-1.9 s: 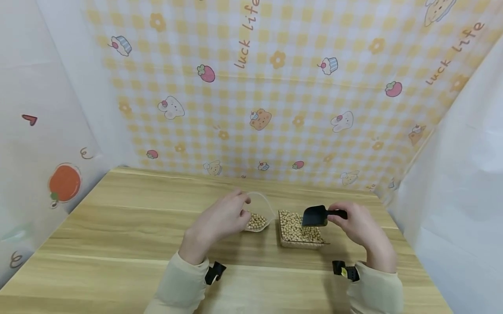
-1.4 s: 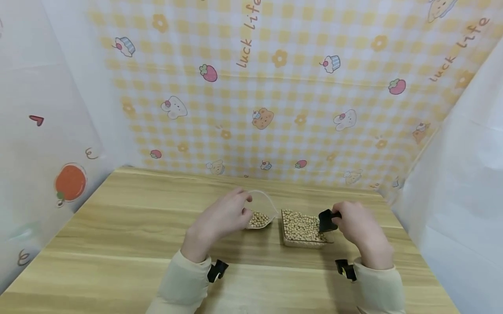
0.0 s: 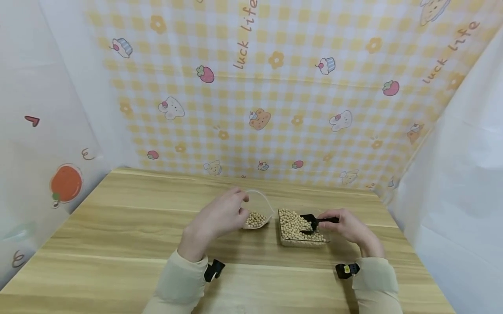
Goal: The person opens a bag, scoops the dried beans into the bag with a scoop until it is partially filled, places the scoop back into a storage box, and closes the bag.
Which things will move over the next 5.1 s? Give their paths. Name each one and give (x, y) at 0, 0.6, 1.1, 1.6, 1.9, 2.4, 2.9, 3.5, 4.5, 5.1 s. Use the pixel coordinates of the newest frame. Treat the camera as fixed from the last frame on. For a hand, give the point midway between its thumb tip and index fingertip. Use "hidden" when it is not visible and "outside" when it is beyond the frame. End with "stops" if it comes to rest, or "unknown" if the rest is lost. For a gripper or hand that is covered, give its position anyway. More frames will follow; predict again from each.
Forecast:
black plastic scoop: (314, 223) (314, 224) (316, 223) (319, 219) (325, 213) (327, 201) (310, 195) (279, 206) (275, 205) (315, 202)
right hand: (317, 224) (317, 223) (322, 224) (329, 220) (336, 216) (339, 206) (324, 198) (290, 207) (284, 210) (324, 203)

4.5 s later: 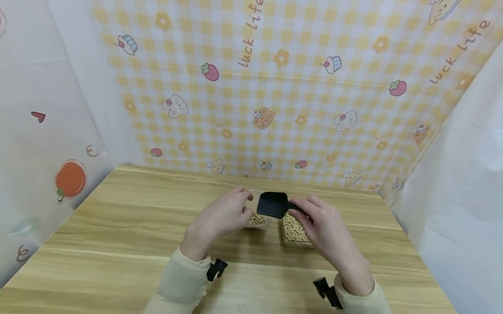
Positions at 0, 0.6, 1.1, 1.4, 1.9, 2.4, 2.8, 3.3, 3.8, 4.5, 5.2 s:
black plastic scoop: (279, 205) (319, 202) (329, 225) (325, 227) (322, 225) (320, 225) (315, 224) (314, 224) (315, 225) (317, 221) (322, 206)
right hand: (288, 209) (328, 204) (333, 224) (329, 225) (326, 224) (326, 223) (321, 223) (319, 226) (320, 226) (327, 224) (334, 211)

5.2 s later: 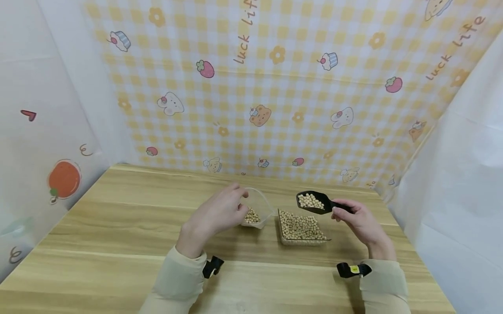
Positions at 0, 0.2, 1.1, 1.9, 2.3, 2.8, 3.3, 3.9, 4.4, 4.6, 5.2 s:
black plastic scoop: (320, 203) (314, 199) (291, 202) (282, 203) (280, 203) (279, 204) (290, 200) (325, 223) (323, 223) (322, 223) (319, 224)
right hand: (331, 209) (326, 204) (303, 204) (291, 206) (289, 207) (287, 209) (302, 207) (331, 224) (327, 225) stops

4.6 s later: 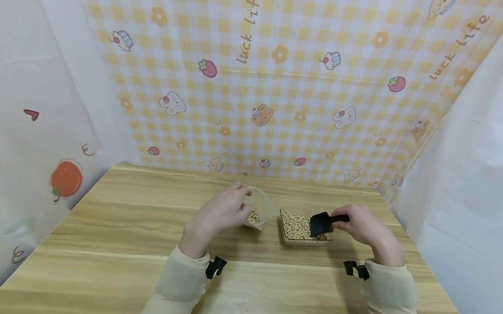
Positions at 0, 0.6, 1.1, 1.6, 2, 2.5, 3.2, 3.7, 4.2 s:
black plastic scoop: (325, 223) (321, 224) (318, 225) (314, 225) (313, 224) (315, 223) (317, 219) (323, 214) (327, 203)
right hand: (330, 225) (327, 226) (323, 227) (319, 227) (319, 225) (322, 223) (327, 222) (334, 219) (338, 211)

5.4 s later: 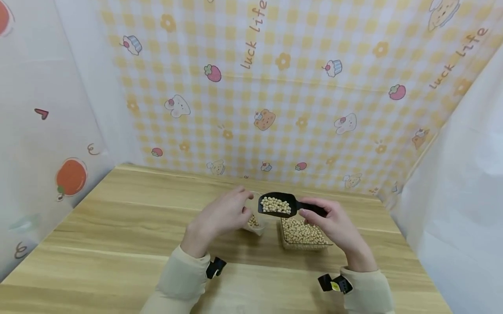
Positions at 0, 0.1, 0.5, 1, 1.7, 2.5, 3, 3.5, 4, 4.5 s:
black plastic scoop: (285, 206) (284, 206) (281, 208) (280, 207) (283, 206) (326, 220) (323, 221) (323, 224) (323, 223) (318, 227)
clear plastic zip bag: (255, 218) (254, 219) (254, 220) (254, 221) (255, 216) (260, 212) (256, 210) (252, 208) stops
left hand: (248, 204) (248, 205) (248, 205) (248, 206) (249, 206) (251, 201) (247, 197) (240, 193) stops
right hand: (297, 209) (295, 210) (291, 212) (289, 213) (294, 211) (330, 222) (324, 219) (324, 221) (326, 222) (324, 231)

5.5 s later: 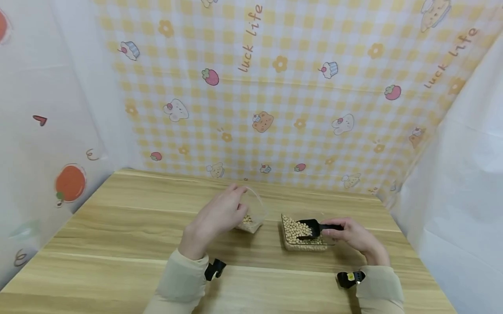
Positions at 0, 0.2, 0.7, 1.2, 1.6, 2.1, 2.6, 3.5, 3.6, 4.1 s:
black plastic scoop: (314, 229) (314, 228) (315, 226) (320, 218) (322, 207) (314, 203) (302, 201) (272, 207) stops
right hand: (321, 230) (322, 231) (325, 228) (332, 221) (334, 212) (327, 206) (315, 205) (278, 213) stops

